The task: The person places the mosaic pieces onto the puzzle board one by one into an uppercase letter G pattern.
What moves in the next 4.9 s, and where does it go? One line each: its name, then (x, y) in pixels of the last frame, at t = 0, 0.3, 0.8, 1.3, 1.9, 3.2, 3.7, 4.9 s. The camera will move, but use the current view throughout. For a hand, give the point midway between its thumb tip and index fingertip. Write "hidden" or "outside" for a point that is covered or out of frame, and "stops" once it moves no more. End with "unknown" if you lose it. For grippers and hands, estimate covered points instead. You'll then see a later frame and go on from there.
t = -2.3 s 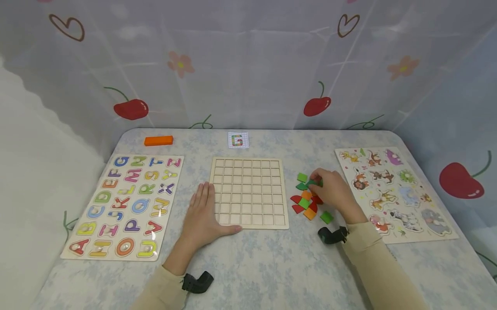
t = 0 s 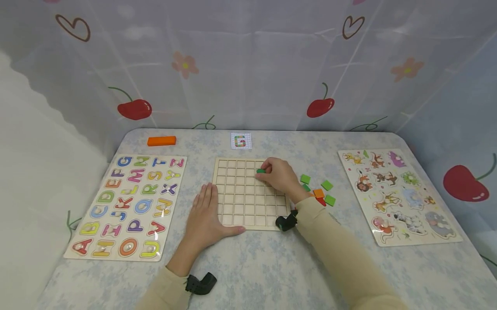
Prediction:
orange square tile: (318, 194) (318, 194) (318, 194) (318, 194) hidden (314, 185) (269, 173) (250, 172)
right hand: (261, 173) (261, 174) (261, 176) (259, 173) (283, 177) (315, 185) (271, 171) (250, 172)

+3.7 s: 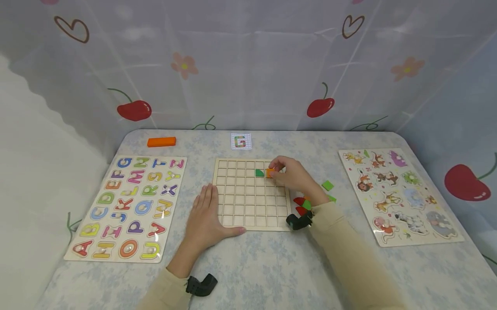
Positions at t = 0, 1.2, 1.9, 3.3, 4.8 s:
orange square tile: (269, 173) (250, 172) stops
light green square tile: (305, 179) (305, 179) hidden (255, 170) (241, 172)
right hand: (271, 171) (250, 172) (286, 170) (257, 170) (280, 178)

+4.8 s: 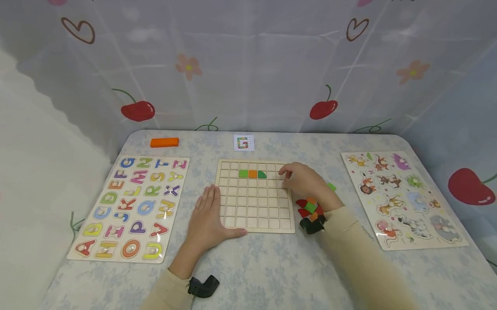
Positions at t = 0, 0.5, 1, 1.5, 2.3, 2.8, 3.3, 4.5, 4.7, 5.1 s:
dark green quarter-circle tile: hidden (306, 189) (307, 185) (306, 185) (302, 181) (264, 171) (235, 172) stops
right hand: (283, 180) (307, 189) (309, 185) (307, 184) (304, 182) (266, 171) (236, 173) (287, 172) (309, 178) (329, 189)

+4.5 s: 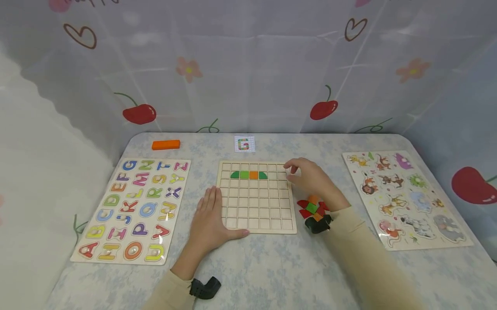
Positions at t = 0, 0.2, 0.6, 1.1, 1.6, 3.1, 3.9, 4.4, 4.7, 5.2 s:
light green square tile: hidden hidden (331, 187) (328, 187) (294, 176) (234, 181) stops
orange square tile: (313, 200) (313, 200) (313, 200) (313, 200) (313, 200) (313, 200) (313, 199) (314, 199) (312, 195) (275, 187)
right hand: (288, 173) (310, 178) (330, 189) (329, 188) (295, 177) (239, 184) (308, 195) (314, 200) (311, 194) (275, 186)

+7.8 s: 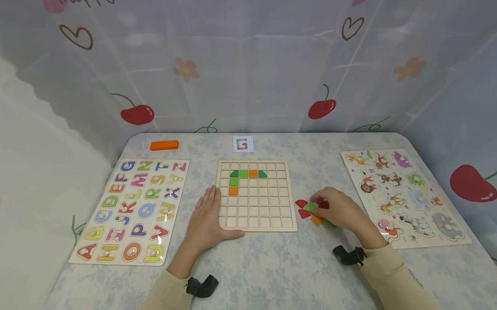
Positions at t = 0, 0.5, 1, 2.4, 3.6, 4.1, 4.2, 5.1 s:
light green square tile: (310, 207) (310, 206) (272, 194) (232, 200) stops
right hand: (313, 207) (312, 206) (274, 196) (243, 204) (306, 216) (307, 216) (308, 217) (301, 210)

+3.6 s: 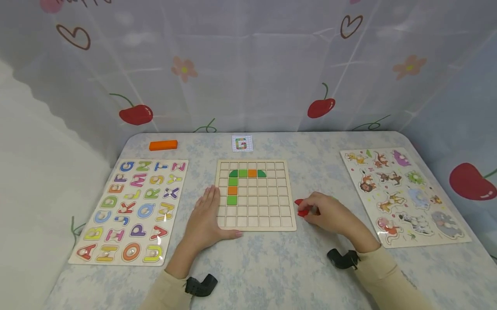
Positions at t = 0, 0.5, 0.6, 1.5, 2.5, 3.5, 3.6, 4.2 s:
red quarter-circle tile: (303, 212) (304, 213) (305, 213) (299, 206) (231, 207) stops
right hand: (305, 216) (307, 216) (307, 216) (300, 209) (233, 211) (243, 213) (248, 212) (308, 200)

